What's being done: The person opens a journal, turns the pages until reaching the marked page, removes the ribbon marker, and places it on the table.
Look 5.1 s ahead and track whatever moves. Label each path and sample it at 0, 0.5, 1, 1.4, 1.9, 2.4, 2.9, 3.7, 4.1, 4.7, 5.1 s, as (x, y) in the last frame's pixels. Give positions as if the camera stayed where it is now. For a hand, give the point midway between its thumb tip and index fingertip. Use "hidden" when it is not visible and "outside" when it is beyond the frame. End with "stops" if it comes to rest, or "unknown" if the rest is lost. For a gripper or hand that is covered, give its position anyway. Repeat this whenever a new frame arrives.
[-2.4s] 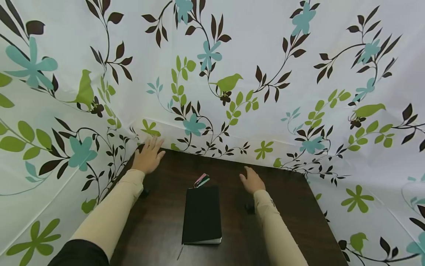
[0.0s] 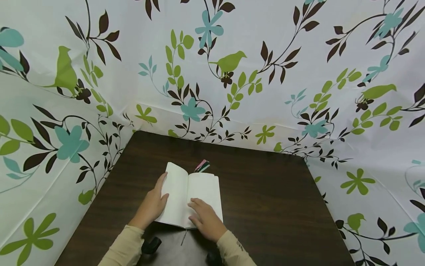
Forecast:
left hand: (163, 187) (164, 191) (165, 191) (167, 191) (168, 191) stops
right hand: (185, 215) (203, 218) (203, 218) (204, 218) (204, 218) (204, 218) (210, 217) (210, 216) (210, 216) (208, 210) (206, 209)

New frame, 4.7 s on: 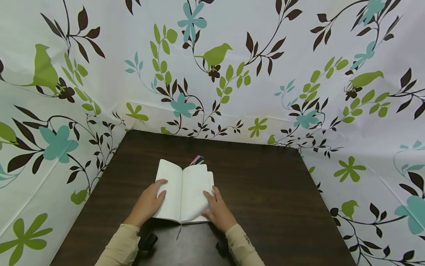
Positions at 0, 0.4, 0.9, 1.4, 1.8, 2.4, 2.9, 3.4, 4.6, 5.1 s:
left hand: (162, 188) (162, 188) (161, 188) (161, 184) (162, 185) (155, 183) (157, 189) stops
right hand: (201, 205) (199, 204) (194, 202) (181, 206) (171, 217) (184, 216) (196, 210) (200, 214) (200, 207) (200, 199)

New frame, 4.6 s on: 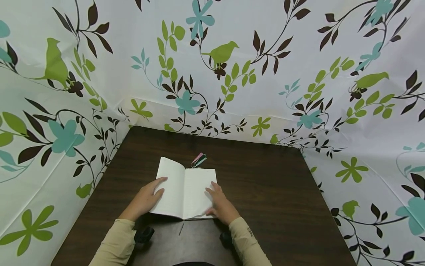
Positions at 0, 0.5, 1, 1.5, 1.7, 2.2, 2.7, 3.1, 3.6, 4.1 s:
right hand: (203, 204) (204, 195) (169, 216) (186, 210) (195, 208) (208, 206) (208, 206) (207, 205) (208, 194) (195, 202)

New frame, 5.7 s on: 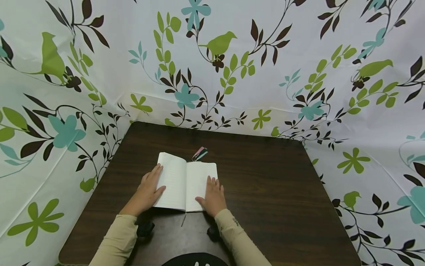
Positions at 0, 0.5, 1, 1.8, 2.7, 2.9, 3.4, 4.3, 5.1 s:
right hand: (200, 189) (197, 182) (206, 173) (185, 194) (203, 189) (202, 189) (199, 188) (199, 177) (180, 200)

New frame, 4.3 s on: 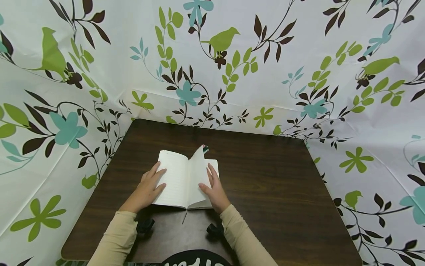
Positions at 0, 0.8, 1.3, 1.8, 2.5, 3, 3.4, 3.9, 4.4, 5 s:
right hand: (201, 175) (182, 198) (194, 193) (203, 189) (202, 189) (200, 188) (199, 182) (206, 177) (191, 182) (179, 195)

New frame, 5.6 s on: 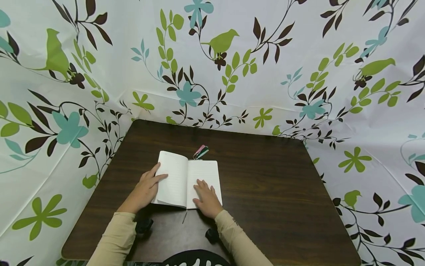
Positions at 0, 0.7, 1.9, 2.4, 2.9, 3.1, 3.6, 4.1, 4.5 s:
right hand: (190, 195) (203, 190) (200, 188) (197, 183) (203, 179) (208, 179) (200, 179) (176, 197) unknown

